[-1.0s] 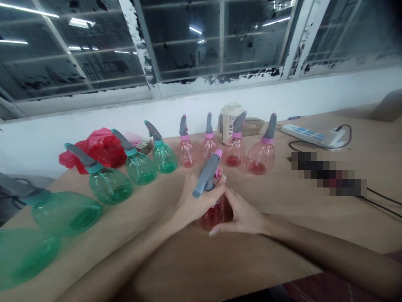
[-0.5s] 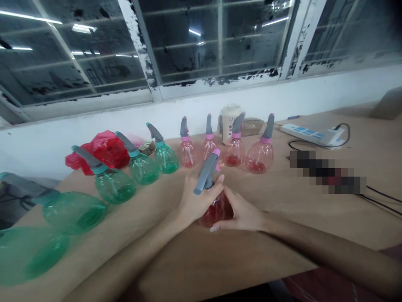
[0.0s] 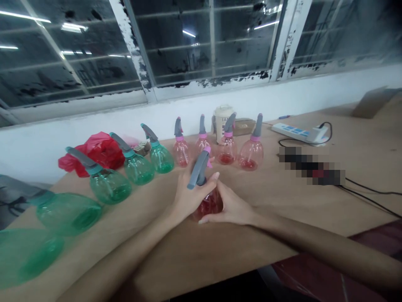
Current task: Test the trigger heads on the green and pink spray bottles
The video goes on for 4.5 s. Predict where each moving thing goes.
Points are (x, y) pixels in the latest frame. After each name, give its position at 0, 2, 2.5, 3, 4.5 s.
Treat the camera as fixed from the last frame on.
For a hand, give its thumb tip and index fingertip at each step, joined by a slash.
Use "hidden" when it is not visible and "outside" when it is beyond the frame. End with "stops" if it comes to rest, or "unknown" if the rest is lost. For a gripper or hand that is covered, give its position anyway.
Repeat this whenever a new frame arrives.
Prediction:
pink spray bottle: (206, 197) (281, 165) stops
green spray bottle: (20, 256) (20, 256) (72, 251) (117, 247) (216, 188)

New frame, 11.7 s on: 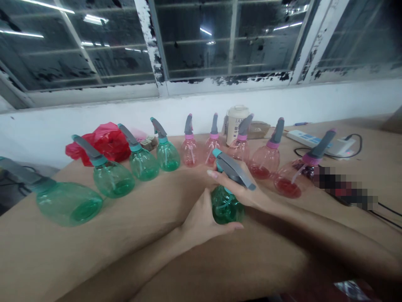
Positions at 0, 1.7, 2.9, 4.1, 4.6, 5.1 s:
green spray bottle: (227, 200) hidden hidden (26, 244) stops
green spray bottle: (65, 201) (65, 201) (79, 237) (229, 206) (225, 205) (224, 206)
right hand: (211, 174)/(217, 178) (106, 212)/(111, 191) (39, 248)/(66, 210) (215, 202)/(211, 171) (208, 189)/(201, 177) (209, 187)/(201, 178)

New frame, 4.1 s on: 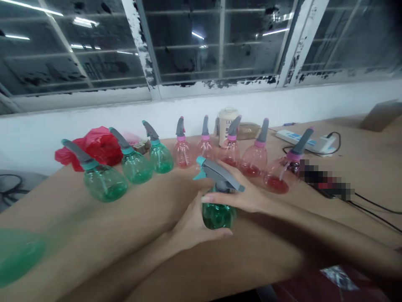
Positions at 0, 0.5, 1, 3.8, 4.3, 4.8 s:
right hand: (203, 201)/(200, 172) (196, 189)/(190, 178) (197, 187)/(190, 179) (199, 187)/(195, 180) stops

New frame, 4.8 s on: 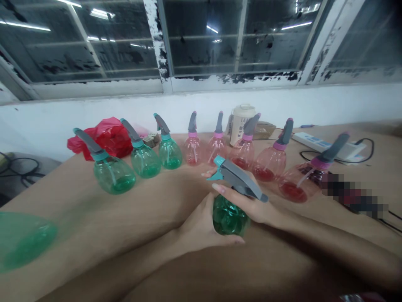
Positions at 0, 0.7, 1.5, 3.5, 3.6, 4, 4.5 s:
green spray bottle: (230, 211) (230, 212) (230, 211) (230, 212) (230, 212) (227, 211) (154, 228)
right hand: (215, 188)/(209, 178) (216, 187)/(209, 180) (216, 189)/(210, 180) (214, 185)/(217, 188) (215, 185)/(215, 187) (212, 194)/(208, 180) (148, 260)/(154, 211)

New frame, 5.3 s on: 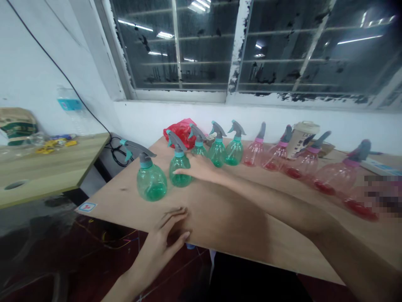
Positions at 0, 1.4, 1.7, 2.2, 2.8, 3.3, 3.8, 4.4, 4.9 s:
green spray bottle: (199, 151) (225, 170) (274, 181) (296, 187) (288, 183) (288, 183) (290, 184) (294, 186) (295, 186)
left hand: (188, 232)/(190, 215) (214, 216)/(207, 196) (274, 208)/(256, 173) (309, 205)/(290, 177) (300, 200)/(279, 173) (300, 199)/(281, 173) (301, 201)/(281, 175) (304, 205)/(288, 177) (307, 207)/(291, 177)
right hand: (173, 172)/(182, 155) (222, 167)/(228, 158) (276, 180)/(274, 168) (303, 178)/(302, 168) (287, 164)/(283, 154) (287, 167)/(289, 169) (288, 165)/(285, 158) (295, 163)/(289, 157) (295, 164)/(295, 165)

